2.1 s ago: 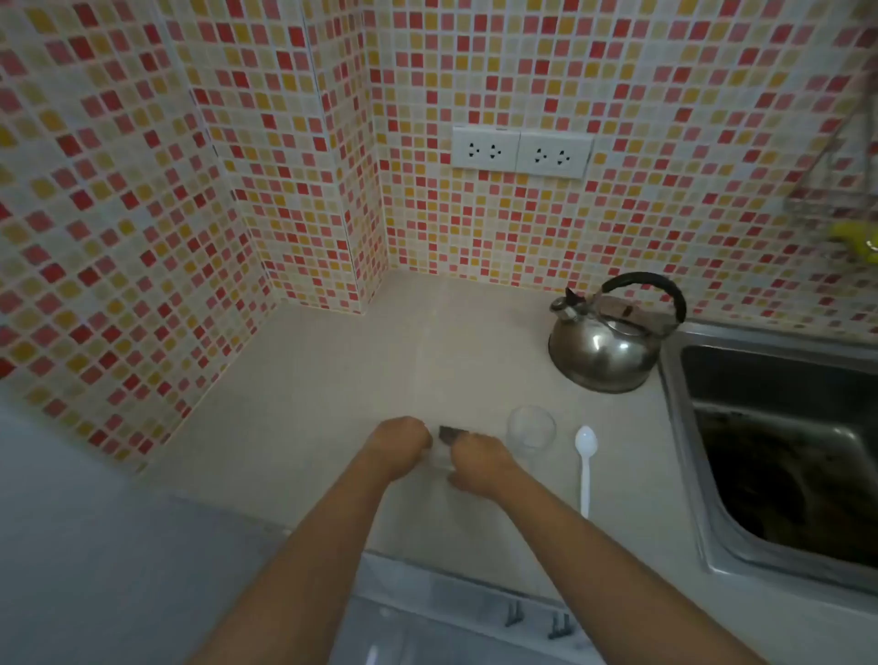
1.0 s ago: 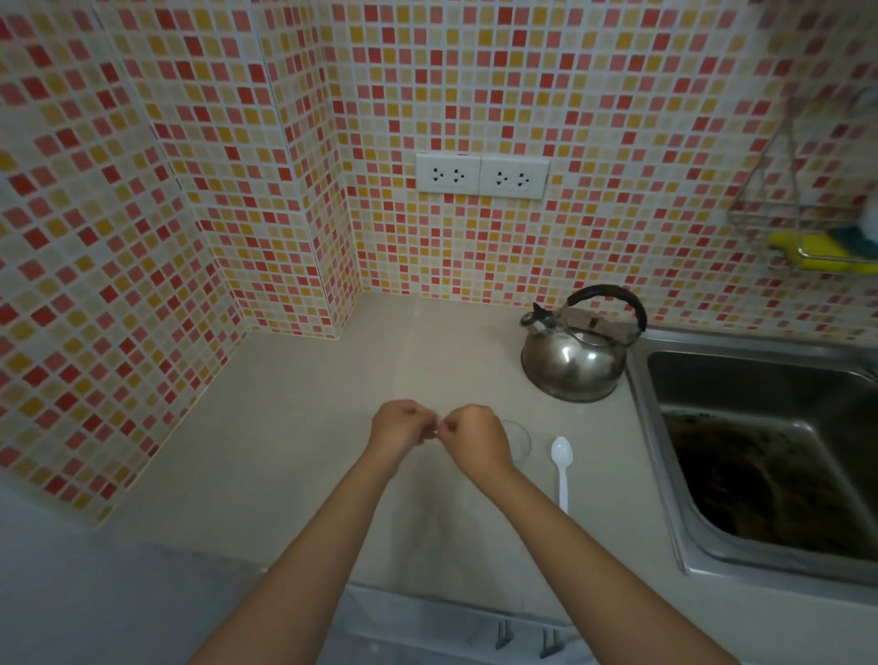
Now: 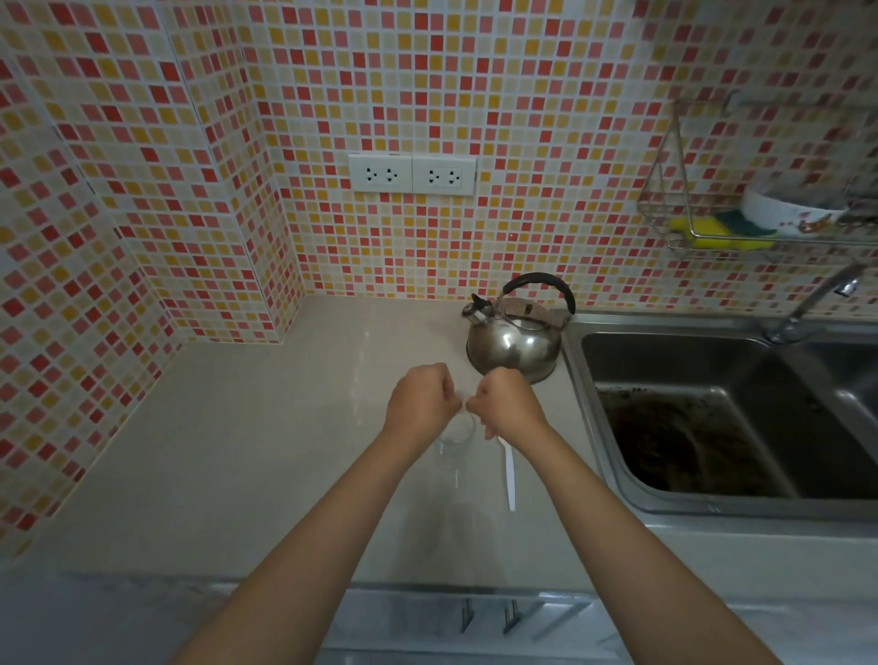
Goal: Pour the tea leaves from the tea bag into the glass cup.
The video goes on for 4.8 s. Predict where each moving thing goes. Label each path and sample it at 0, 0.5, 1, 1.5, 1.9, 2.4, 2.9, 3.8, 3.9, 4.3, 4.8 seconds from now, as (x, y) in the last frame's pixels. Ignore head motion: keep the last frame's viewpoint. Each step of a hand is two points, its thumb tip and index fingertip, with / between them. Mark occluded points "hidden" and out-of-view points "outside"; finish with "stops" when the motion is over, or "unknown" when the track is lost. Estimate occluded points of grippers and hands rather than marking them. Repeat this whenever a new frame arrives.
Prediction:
small clear plastic tea bag: (462, 409) (462, 398) (464, 392) (426, 393) (409, 403) (427, 399) (440, 409) (454, 429) (455, 430) hidden hidden
white plastic spoon: (509, 470) (509, 470) (509, 470) (509, 470) (513, 462) (499, 402) (497, 417) (492, 426) stops
left hand: (451, 395)/(448, 391) (479, 414)/(471, 366) (479, 401)/(477, 366) (446, 395)/(440, 364) (428, 404)/(423, 372) (443, 405)/(440, 369) (446, 418)/(452, 384) (447, 404)/(454, 404) (451, 404)/(456, 405) (451, 403)/(456, 401) (445, 397)/(450, 399)
right hand: (475, 401)/(484, 416) (482, 385)/(483, 398) (480, 382)/(483, 390) (506, 444)/(521, 449) (512, 478)/(519, 483) (528, 417)/(515, 409) (523, 423)/(513, 426) (524, 429)/(516, 419) stops

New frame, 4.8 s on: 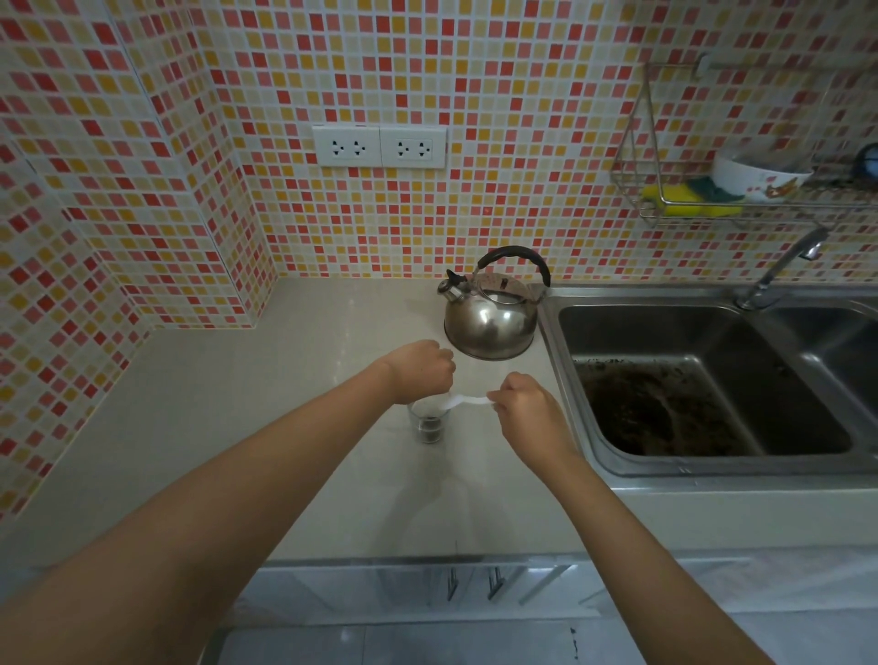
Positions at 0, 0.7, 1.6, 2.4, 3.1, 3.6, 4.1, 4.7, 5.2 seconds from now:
small clear plastic tea bag: hidden hidden (411, 388) (427, 371) (427, 379) (433, 385) (435, 396) (371, 414) (357, 443)
white plastic spoon: (468, 400) (500, 420) (499, 447) stops
left hand: (420, 373)/(426, 375) (410, 371)/(417, 374) (411, 394)/(413, 369) (415, 377)/(410, 354) (419, 359)/(418, 358) (423, 368)/(423, 365) (424, 377)/(423, 376) (354, 423)/(341, 414) (339, 442)/(342, 429)
right hand: (500, 406)/(492, 394) (511, 434)/(510, 435) (499, 446)/(509, 458) (441, 366)/(436, 362) (436, 364)/(437, 363) (439, 364)/(437, 366) (440, 373)/(436, 377) (400, 424)/(396, 411) (381, 445)/(372, 454)

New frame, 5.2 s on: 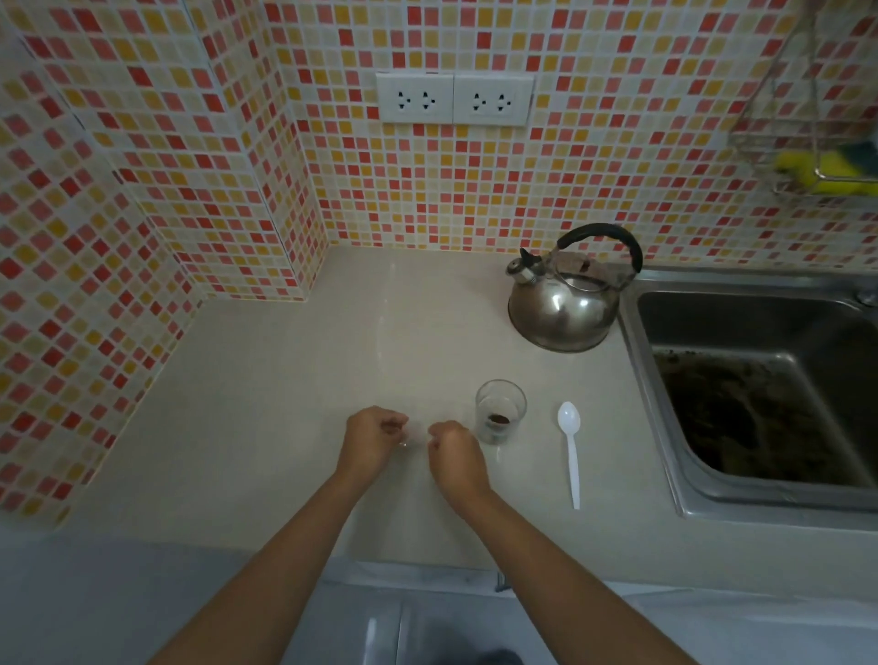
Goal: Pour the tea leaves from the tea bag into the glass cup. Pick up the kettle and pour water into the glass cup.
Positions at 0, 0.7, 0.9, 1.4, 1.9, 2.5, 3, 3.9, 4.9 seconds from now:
steel kettle with black handle: (564, 300) (564, 300) (564, 300) (564, 300) (570, 297) (606, 297) (629, 375) (632, 409) (637, 407)
left hand: (399, 437)/(401, 422) (409, 446)/(408, 435) (410, 414)/(415, 399) (514, 281)/(513, 264) (524, 256)/(523, 253) (540, 258)/(539, 242) (539, 336)/(540, 314) (520, 373)/(526, 355) (520, 375)/(525, 354)
right hand: (444, 445)/(434, 452) (438, 456)/(439, 441) (479, 439)/(482, 428) (599, 290)/(619, 257) (583, 245)/(578, 231) (602, 235)/(593, 215) (597, 306)/(581, 278) (565, 345)/(551, 320) (564, 344)/(551, 322)

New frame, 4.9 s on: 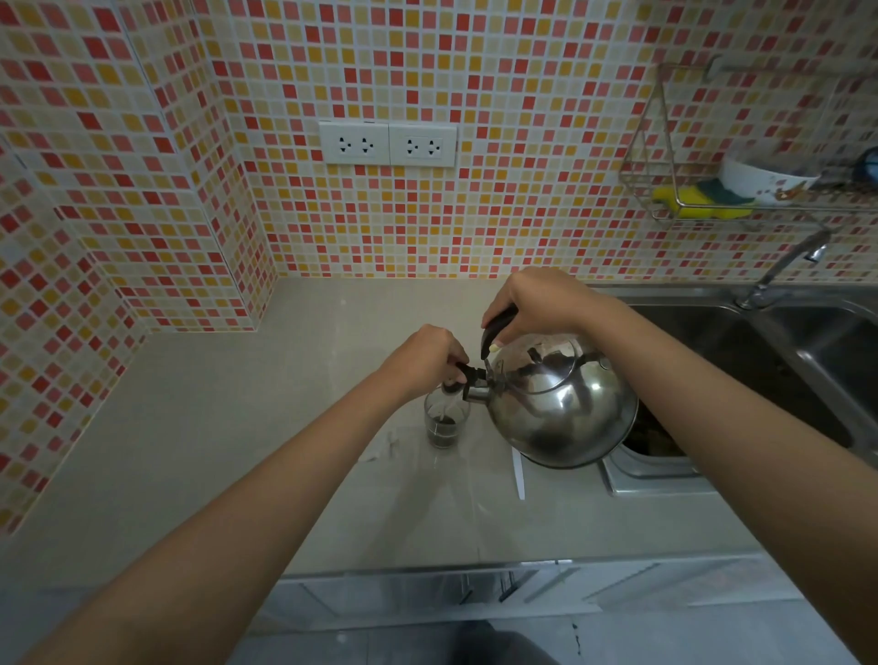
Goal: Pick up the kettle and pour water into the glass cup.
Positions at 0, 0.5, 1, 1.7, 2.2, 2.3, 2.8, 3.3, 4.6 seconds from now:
steel kettle with black handle: (560, 395) (564, 395) (565, 396) (564, 397) (562, 396) (559, 396) (548, 356) (516, 323) (506, 321)
left hand: (460, 375)/(464, 358) (464, 375)/(466, 358) (462, 372)/(468, 358) (464, 374)/(467, 357) (463, 373)/(466, 359) (462, 375)/(465, 360) (472, 324)/(471, 307) (466, 291)/(463, 282) (444, 342)/(439, 335)
right hand: (493, 343)/(482, 326) (495, 344)/(484, 325) (496, 342)/(485, 324) (496, 344)/(486, 326) (496, 343)/(484, 327) (499, 342)/(486, 329) (535, 291)/(528, 282) (525, 277)/(519, 267) (510, 295)/(504, 276)

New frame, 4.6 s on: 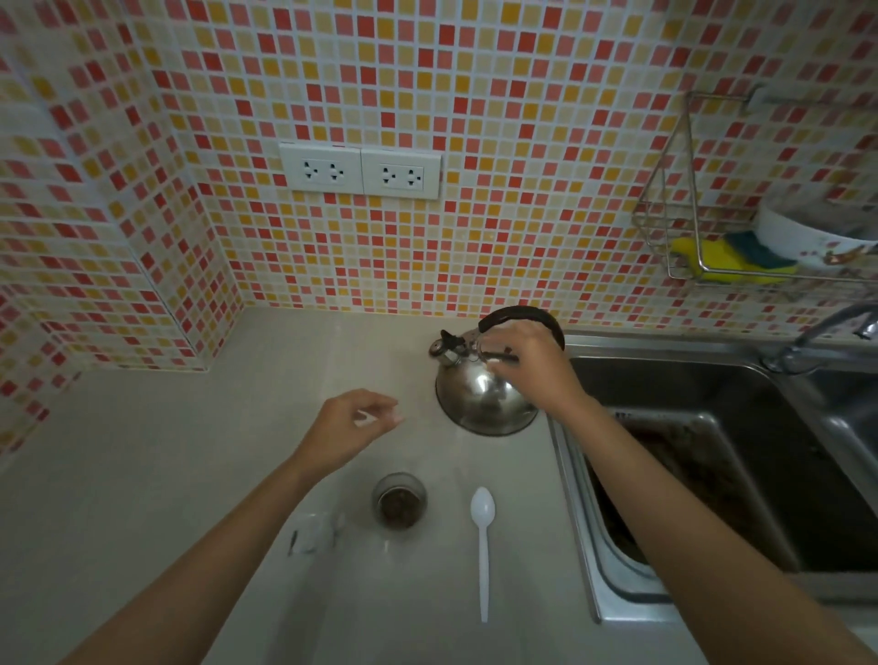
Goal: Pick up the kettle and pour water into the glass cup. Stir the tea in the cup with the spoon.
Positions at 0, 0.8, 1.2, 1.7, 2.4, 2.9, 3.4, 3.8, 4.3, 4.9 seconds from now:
white plastic spoon: (483, 550) (494, 537) (443, 482) (424, 489) (424, 486) (428, 484) (416, 482) (425, 486) (430, 481) (408, 487)
left hand: (401, 420)/(398, 407) (402, 551)/(395, 482) (399, 548)/(397, 485) (403, 547)/(401, 489) (404, 546)/(399, 484) (402, 547)/(397, 481) stops
right hand: (487, 365)/(482, 339) (502, 569)/(502, 574) (441, 483)/(436, 490) (418, 492)/(407, 508) (416, 483)/(412, 509) (422, 477)/(417, 489) (410, 484)/(401, 498) (416, 479)/(411, 498) (419, 478)/(412, 492) (397, 487)/(392, 492)

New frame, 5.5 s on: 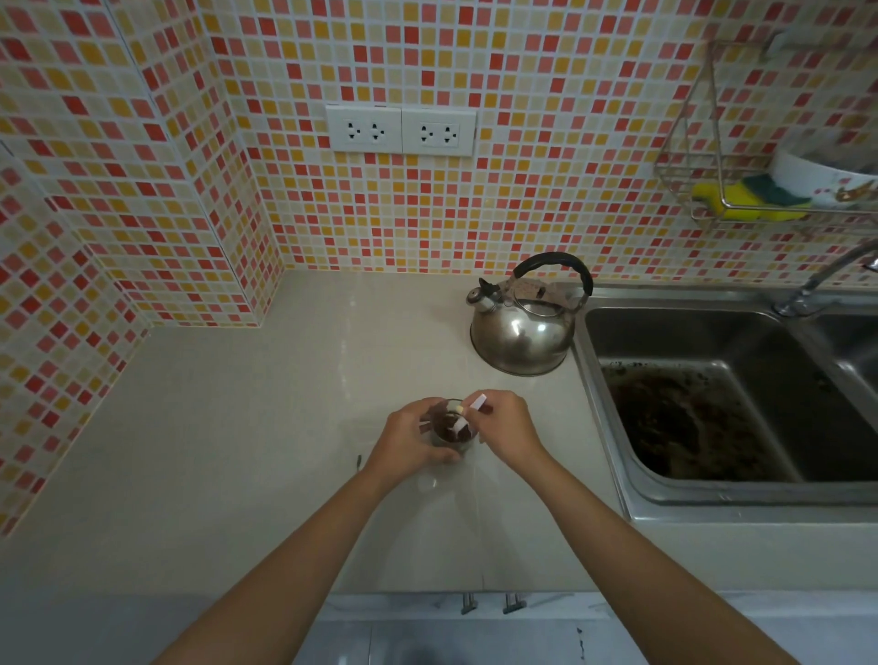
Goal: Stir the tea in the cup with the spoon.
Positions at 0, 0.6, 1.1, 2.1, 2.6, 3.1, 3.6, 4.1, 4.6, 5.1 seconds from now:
right hand: (467, 407)/(461, 416) (471, 402)/(466, 413) (479, 383)/(474, 398) (470, 404)/(466, 413) (471, 404)/(468, 418) (471, 404)/(471, 421) (473, 402)/(473, 414) (471, 391)/(470, 400) (473, 405)/(471, 418) (467, 405)/(463, 418)

